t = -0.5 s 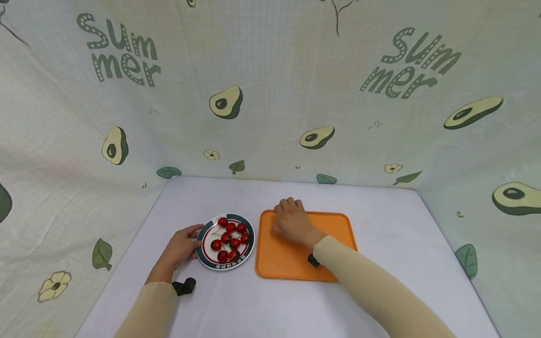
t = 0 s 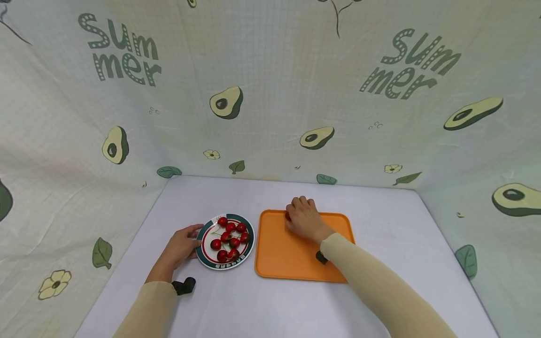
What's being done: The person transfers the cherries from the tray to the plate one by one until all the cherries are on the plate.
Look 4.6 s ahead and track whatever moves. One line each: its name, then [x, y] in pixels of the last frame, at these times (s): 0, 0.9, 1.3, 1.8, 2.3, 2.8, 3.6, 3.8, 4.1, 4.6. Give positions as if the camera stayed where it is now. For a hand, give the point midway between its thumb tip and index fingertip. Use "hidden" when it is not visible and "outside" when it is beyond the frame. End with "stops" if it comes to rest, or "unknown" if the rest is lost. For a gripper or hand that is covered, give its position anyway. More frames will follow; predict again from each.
red cherry with stem: [287, 215] hidden hidden [328, 218] [333, 217] [333, 216] [332, 216] [331, 215] [321, 213] [280, 209]
right hand: [290, 219] [304, 232] [315, 231] [330, 221] [338, 218] [340, 219] [339, 219] [337, 218] [326, 216] [285, 212]

